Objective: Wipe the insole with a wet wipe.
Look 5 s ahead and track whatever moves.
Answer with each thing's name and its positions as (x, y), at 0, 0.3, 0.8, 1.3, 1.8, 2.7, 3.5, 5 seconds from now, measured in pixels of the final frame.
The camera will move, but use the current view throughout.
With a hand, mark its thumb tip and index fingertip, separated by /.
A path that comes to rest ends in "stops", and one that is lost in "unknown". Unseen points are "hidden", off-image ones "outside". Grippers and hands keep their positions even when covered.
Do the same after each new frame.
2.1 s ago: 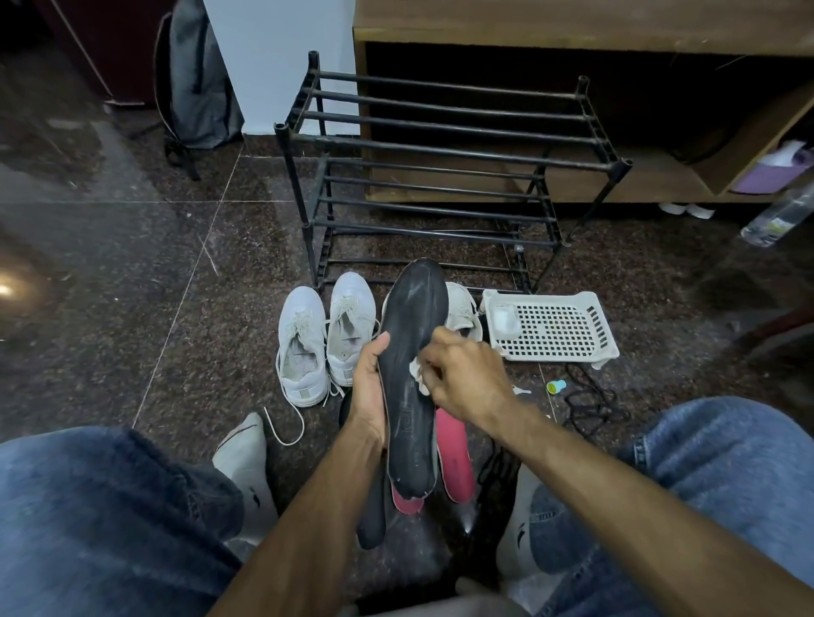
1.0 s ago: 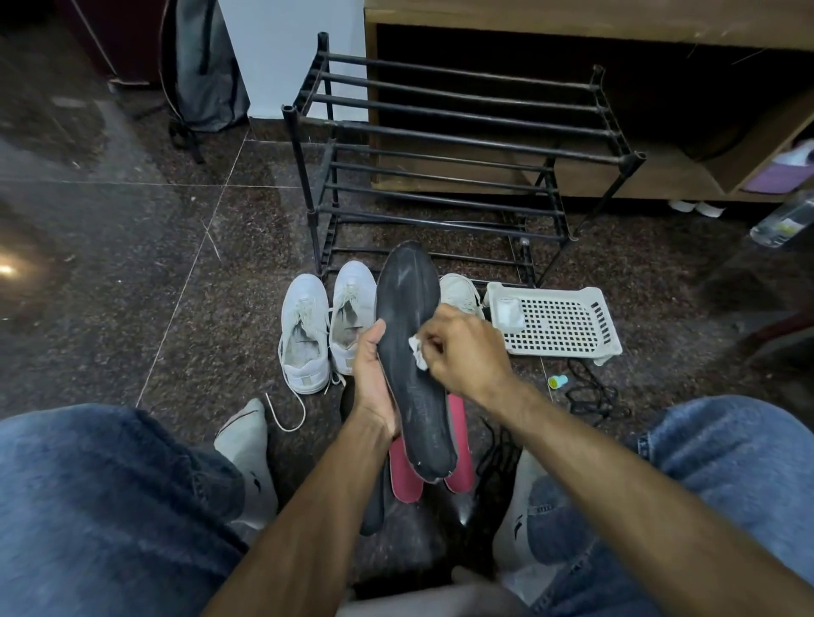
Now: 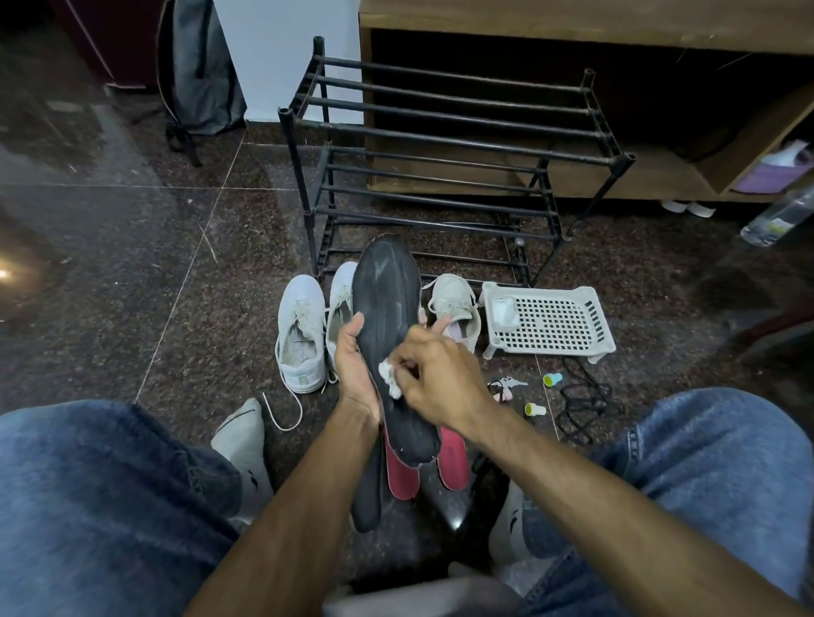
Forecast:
black insole: (394, 347) (389, 349) (402, 350) (418, 366) (418, 370) (419, 405) (430, 426) (421, 428)
crumpled white wet wipe: (389, 378) (395, 415) (397, 389) (401, 360) (406, 357) (425, 380) (439, 321) (419, 362)
left hand: (370, 316)/(420, 310) (368, 317)/(416, 310) (375, 316)/(418, 309) (384, 323)/(428, 322) (390, 328)/(437, 331) (410, 351)/(439, 349) (418, 347)/(458, 357) (420, 342)/(455, 364)
right hand: (393, 364)/(387, 367) (402, 405)/(396, 408) (401, 372)/(393, 373) (404, 345)/(399, 344) (412, 341)/(408, 345) (431, 366)/(422, 364) (447, 313)/(440, 315) (426, 348)/(418, 344)

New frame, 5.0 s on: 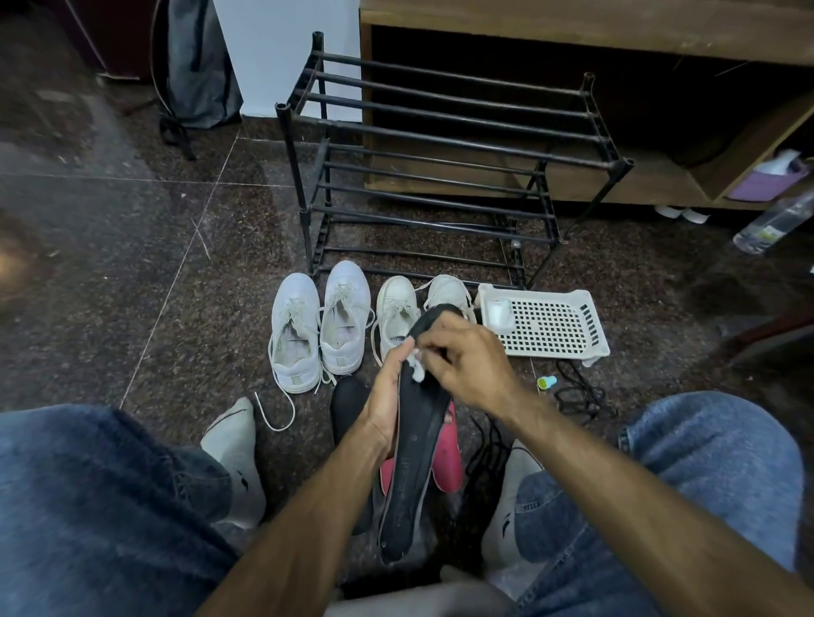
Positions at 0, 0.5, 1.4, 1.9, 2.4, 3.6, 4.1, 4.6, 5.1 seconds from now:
black insole: (416, 431) (413, 444) (411, 434) (405, 428) (401, 414) (417, 367) (424, 385) (407, 390) (392, 375)
crumpled white wet wipe: (416, 365) (433, 336) (453, 327) (425, 359) (406, 420) (396, 434) (417, 344) (411, 359) (386, 399)
left hand: (417, 345)/(451, 367) (433, 352)/(467, 383) (430, 353)/(463, 374) (402, 351)/(445, 364) (385, 345)/(429, 350) (372, 318)/(404, 303) (388, 320)/(445, 337) (385, 341)/(424, 338) (368, 334)/(411, 324)
right hand: (423, 350)/(414, 347) (436, 329)/(432, 327) (461, 319)/(454, 320) (434, 346)/(428, 347) (414, 404)/(409, 406) (408, 412)/(410, 412) (426, 335)/(422, 337) (422, 355)/(413, 353) (398, 395)/(395, 402)

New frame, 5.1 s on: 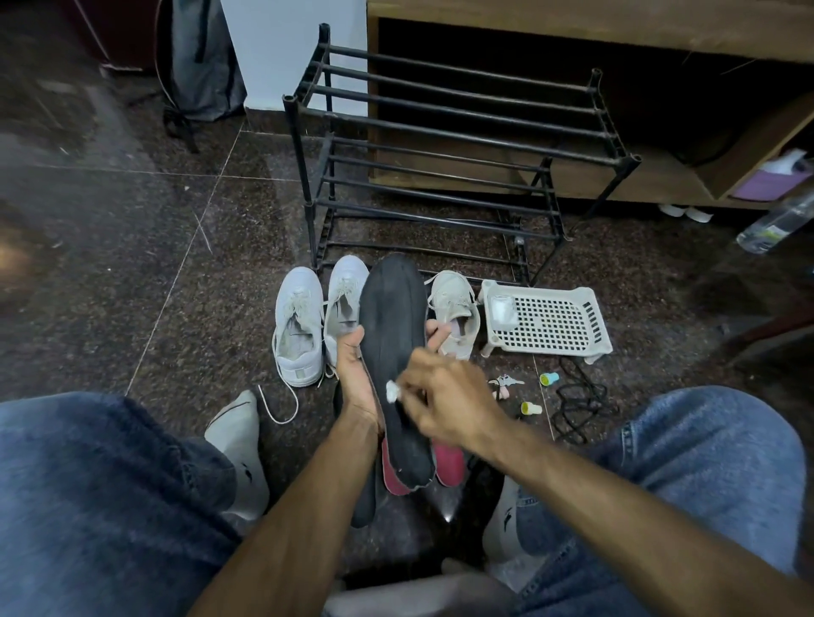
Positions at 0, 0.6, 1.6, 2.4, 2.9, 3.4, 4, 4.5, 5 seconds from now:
black insole: (398, 369) (395, 367) (410, 356) (392, 324) (396, 322) (403, 328) (414, 331) (416, 340) (419, 339)
crumpled white wet wipe: (393, 392) (391, 404) (414, 353) (395, 391) (393, 382) (394, 370) (387, 337) (400, 329) (414, 322)
left hand: (375, 327)/(418, 319) (368, 328)/(420, 316) (414, 335)/(447, 349) (378, 328)/(418, 318) (381, 328)/(422, 321) (386, 330)/(420, 318) (389, 326)/(426, 324) (397, 320)/(431, 318) (417, 342)/(438, 342)
right hand: (405, 388)/(401, 395) (403, 400)/(401, 406) (416, 347)/(412, 351) (405, 391)/(403, 398) (402, 379)/(401, 386) (403, 367)/(399, 373) (392, 332)/(391, 337) (408, 326)/(406, 331) (425, 318)/(425, 325)

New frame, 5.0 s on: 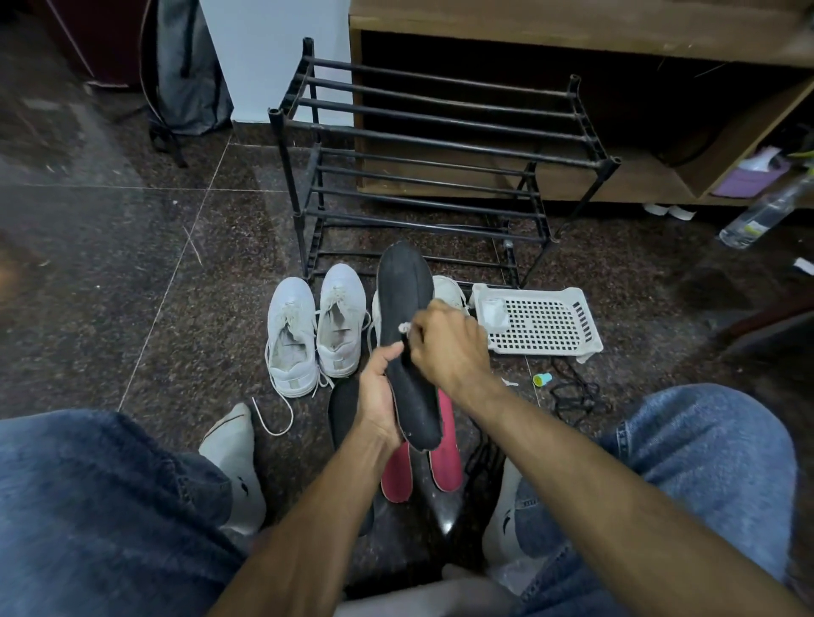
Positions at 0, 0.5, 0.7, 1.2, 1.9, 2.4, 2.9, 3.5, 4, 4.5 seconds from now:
black insole: (410, 345) (427, 348) (417, 351) (422, 357) (412, 344) (401, 345) (404, 367) (435, 390) (441, 402) (421, 412)
crumpled white wet wipe: (404, 328) (428, 321) (421, 350) (428, 370) (426, 378) (402, 357) (399, 377) (432, 329) (439, 325) (421, 336)
left hand: (408, 348)/(429, 347) (425, 364)/(445, 361) (419, 363)/(438, 365) (422, 364)/(442, 371) (411, 358)/(442, 347) (391, 340)/(425, 335) (396, 331)/(430, 338) (424, 361)/(446, 362) (432, 373)/(451, 369) (404, 348)/(433, 346)
right hand: (415, 324)/(416, 331) (438, 320)/(430, 326) (431, 349)/(426, 357) (438, 368)/(431, 374) (436, 375)/(429, 380) (410, 351)/(409, 351) (410, 375)/(406, 378) (443, 326)/(437, 330) (452, 324)/(444, 327) (433, 332)/(426, 335)

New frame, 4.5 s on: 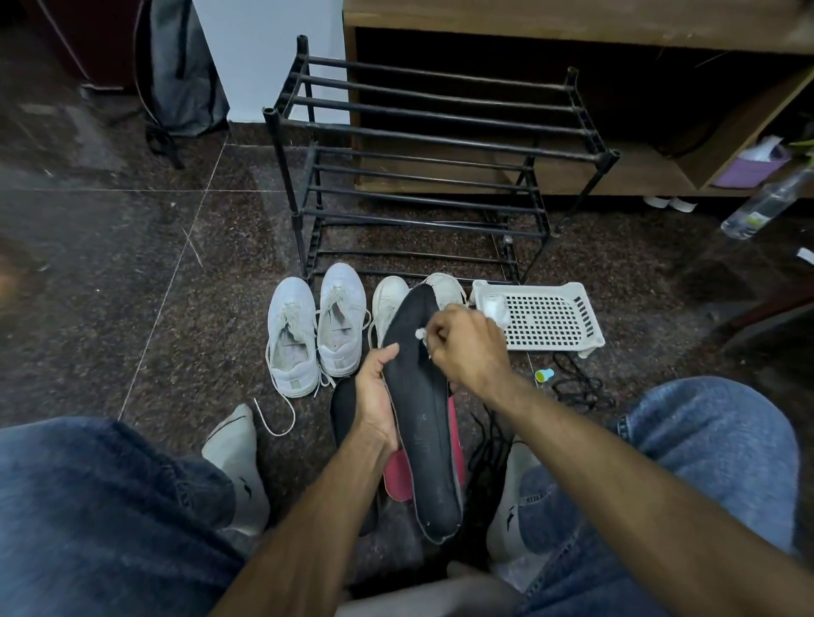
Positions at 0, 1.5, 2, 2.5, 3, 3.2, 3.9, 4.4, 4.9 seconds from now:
black insole: (422, 411) (414, 421) (417, 429) (411, 430) (402, 431) (402, 424) (408, 425) (405, 423) (403, 416)
crumpled white wet wipe: (421, 335) (411, 338) (435, 319) (437, 322) (405, 314) (376, 375) (393, 345) (391, 341) (399, 335)
left hand: (404, 347)/(433, 344) (417, 354)/(451, 374) (434, 362)/(457, 381) (420, 352)/(456, 371) (387, 341)/(440, 345) (374, 342)/(406, 358) (398, 331)/(425, 340) (390, 333)/(430, 346) (382, 330)/(422, 335)
right hand: (433, 330)/(426, 334) (422, 338)/(417, 341) (439, 317)/(436, 319) (444, 314)/(437, 317) (414, 310)/(412, 317) (388, 378)/(382, 381) (403, 341)/(402, 346) (404, 338)/(404, 343) (411, 334)/(408, 339)

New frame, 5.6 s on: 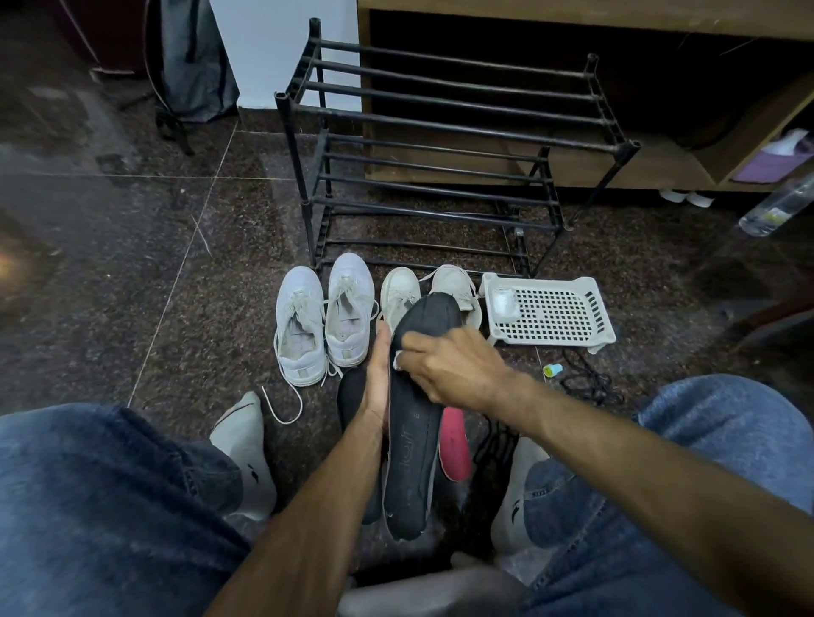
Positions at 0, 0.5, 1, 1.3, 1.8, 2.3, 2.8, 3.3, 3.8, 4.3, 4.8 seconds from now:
black insole: (413, 415) (415, 423) (410, 419) (412, 419) (413, 419) (401, 390) (385, 364) (404, 328) (394, 330) (404, 324) (398, 320)
crumpled white wet wipe: (397, 361) (405, 330) (399, 366) (429, 328) (420, 355) (405, 392) (414, 399) (409, 365) (392, 397) (415, 360) (405, 381)
left hand: (397, 332)/(428, 352) (417, 344)/(440, 360) (406, 333)/(426, 348) (404, 329)/(452, 345) (407, 332)/(452, 347) (373, 322)/(415, 326) (345, 309)/(397, 300) (392, 324)/(439, 331) (380, 328)/(426, 327) (386, 324)/(444, 328) (385, 323)/(432, 323)
right hand: (421, 377)/(426, 376) (457, 369)/(442, 355) (427, 383)/(420, 381) (440, 327)/(431, 332) (429, 355)/(418, 353) (417, 388)/(410, 394) (412, 395)/(406, 395) (415, 364)/(408, 361) (405, 396)/(394, 402) (426, 349)/(432, 355) (422, 383)/(406, 369)

